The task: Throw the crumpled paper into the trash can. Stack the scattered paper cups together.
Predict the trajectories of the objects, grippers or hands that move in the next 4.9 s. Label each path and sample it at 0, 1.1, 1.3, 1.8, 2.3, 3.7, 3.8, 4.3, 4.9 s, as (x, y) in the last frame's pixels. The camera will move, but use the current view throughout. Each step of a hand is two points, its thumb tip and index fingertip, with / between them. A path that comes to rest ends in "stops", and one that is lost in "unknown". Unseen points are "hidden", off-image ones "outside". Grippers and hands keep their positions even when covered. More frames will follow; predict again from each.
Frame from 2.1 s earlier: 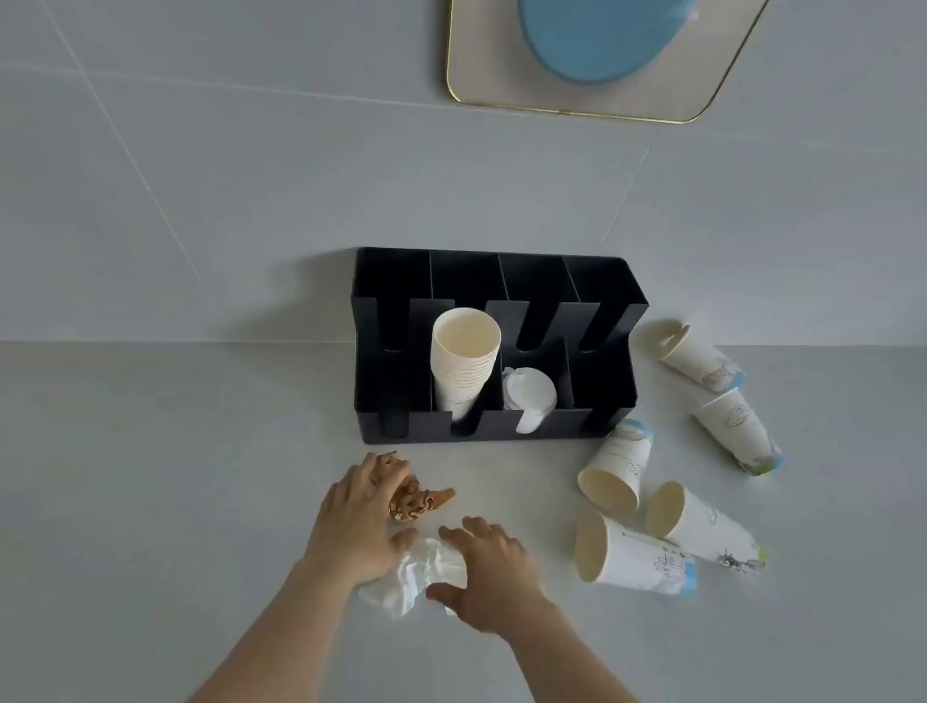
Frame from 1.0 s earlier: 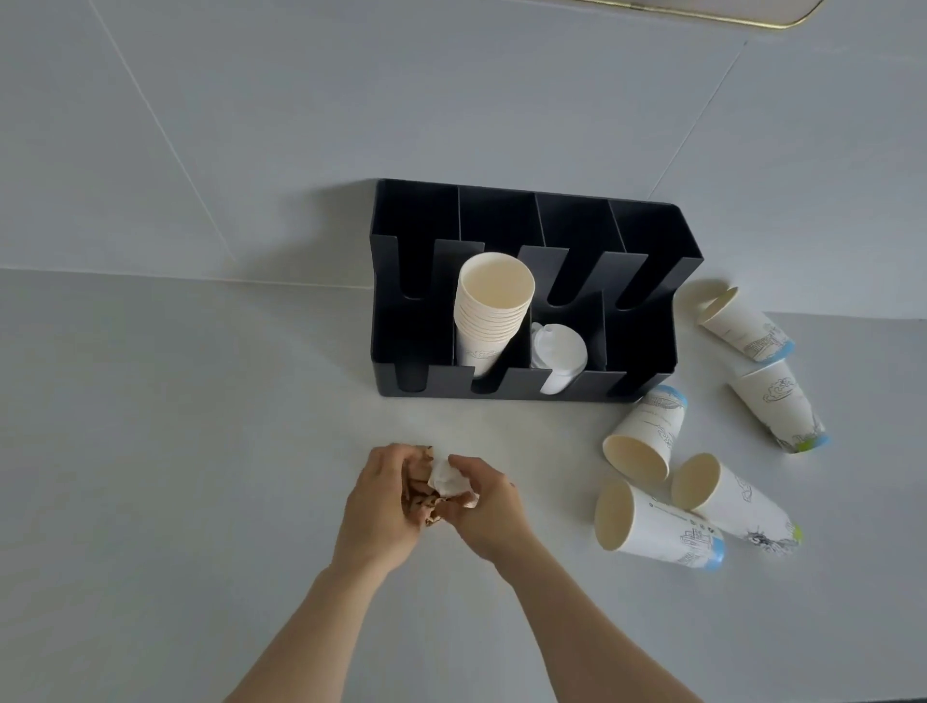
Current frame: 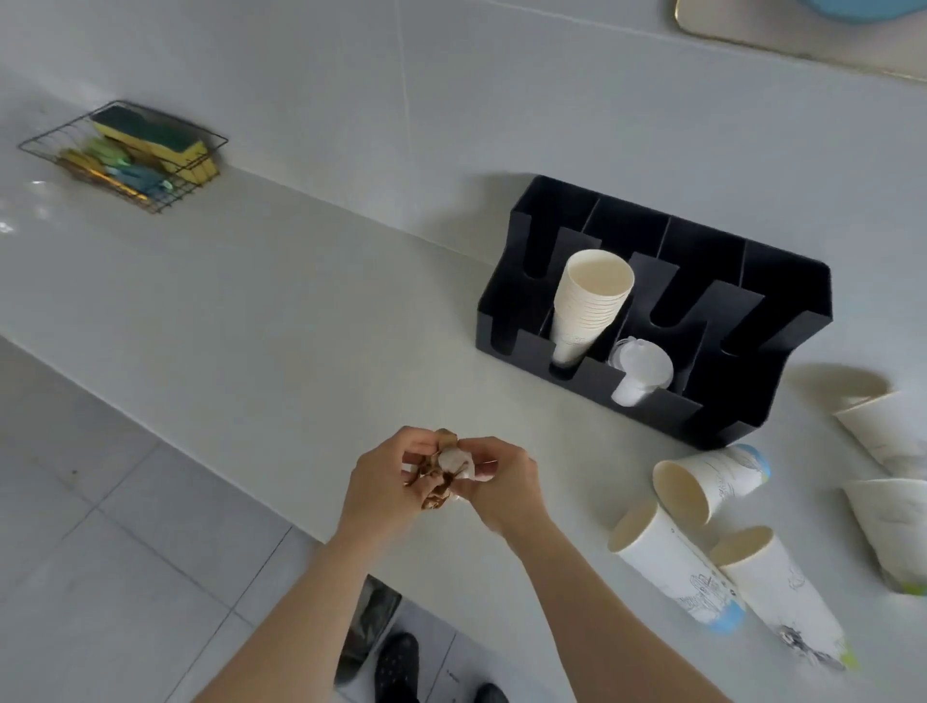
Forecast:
crumpled brown and white paper: (442, 471) (272, 619) (287, 617) (289, 620) (289, 620) hidden hidden hidden hidden
white printed paper cup: (675, 568) (675, 568) (675, 568) (675, 568) (675, 568) (675, 568) (675, 568) (662, 575) (607, 483)
white printed paper cup: (782, 596) (782, 596) (782, 596) (782, 596) (782, 596) (782, 596) (782, 596) (737, 561) (705, 514)
left hand: (438, 478)/(443, 442) (252, 630)/(249, 592) (265, 635)/(263, 592) (277, 640)/(255, 609) (201, 613)/(176, 565) (684, 570)/(693, 473) (676, 585)/(694, 483) (637, 583)/(664, 519) (625, 535)/(633, 424)
right hand: (454, 486)/(455, 452) (279, 623)/(257, 607) (292, 624)/(277, 595) (306, 632)/(319, 579) (240, 623)/(253, 567) (763, 573)/(783, 524) (765, 579)/(788, 525) (715, 579)/(764, 521) (673, 533)/(729, 488)

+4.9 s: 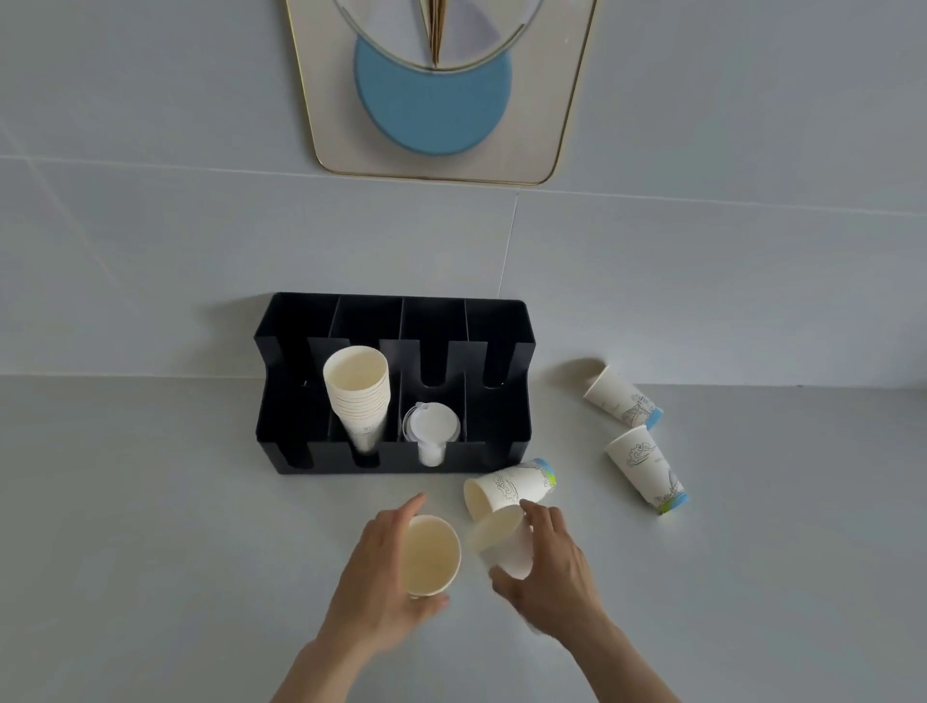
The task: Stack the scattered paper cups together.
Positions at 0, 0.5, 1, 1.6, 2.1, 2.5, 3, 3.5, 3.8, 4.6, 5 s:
white printed paper cup: (427, 557) (426, 569) (422, 575) (427, 571) (429, 570) (429, 570) (428, 588) (439, 578) (480, 547) (508, 533) (497, 545)
white printed paper cup: (505, 544) (446, 492) (430, 554) (431, 555) (433, 554) (433, 556) hidden hidden hidden hidden hidden
white printed paper cup: (508, 486) (508, 486) (508, 486) (506, 497) (518, 511) (506, 481) (440, 545) (444, 552) (475, 532) (488, 525) (482, 530)
white printed paper cup: (646, 468) (646, 468) (646, 468) (646, 468) (646, 468) (646, 468) (646, 468) (646, 468) (646, 468) (621, 473) (554, 449)
left hand: (450, 602)/(424, 496) (454, 612)/(409, 499) (455, 610)/(398, 491) (455, 610)/(425, 515) (454, 604)/(418, 512) (455, 608)/(421, 513) (462, 603)/(419, 503) (468, 598)/(431, 506) (504, 573)/(471, 484) (534, 560)/(493, 477) (522, 567)/(481, 486)
right hand: (490, 574)/(519, 507) (429, 533)/(478, 429) (419, 586)/(448, 511) (503, 529)/(488, 476) (520, 551)/(485, 487) (484, 504)/(523, 446) (421, 584)/(452, 488) (441, 572)/(461, 501) (582, 489)/(589, 465) (609, 475)/(639, 441) (549, 480)/(579, 395)

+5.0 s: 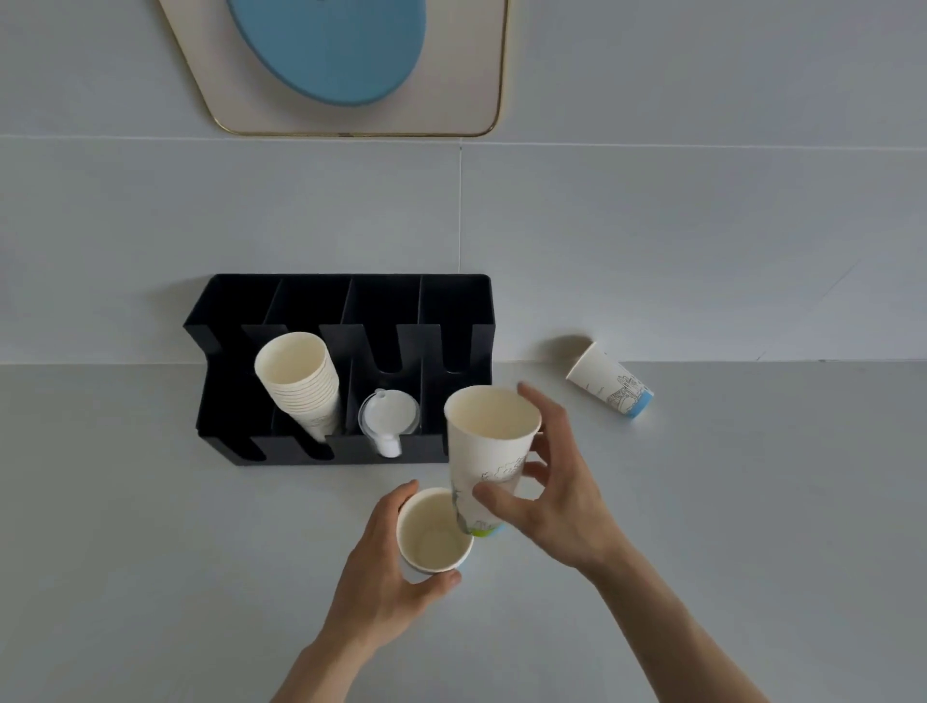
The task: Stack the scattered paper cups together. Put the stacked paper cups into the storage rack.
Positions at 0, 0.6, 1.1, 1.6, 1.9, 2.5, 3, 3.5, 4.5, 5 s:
white printed paper cup: (432, 557) (399, 574) (406, 546) (422, 519) (422, 518) (397, 534) (383, 550) (382, 549) (299, 400) (242, 322)
white printed paper cup: (488, 455) (405, 531) (409, 514) (420, 494) (420, 491) (400, 500) hidden hidden hidden hidden
white printed paper cup: (610, 381) (610, 381) (610, 381) (598, 374) (589, 386) (455, 421) (389, 503) (388, 509) (305, 326) (241, 251)
left hand: (459, 581)/(420, 489) (440, 586)/(388, 487) (433, 564)/(393, 474) (445, 540)/(402, 460) (447, 538)/(403, 461) (428, 549)/(391, 462) (410, 569)/(367, 468) (352, 512)/(356, 484) (254, 311)/(258, 315) (179, 232)/(187, 239)
right hand: (477, 492)/(520, 392) (417, 554)/(428, 479) (461, 509)/(465, 466) (592, 399)/(612, 360) (585, 410)/(610, 371) (441, 464)/(480, 389) (385, 549)/(409, 452) (422, 501)/(409, 479) (347, 314)/(333, 306) (279, 235)/(272, 228)

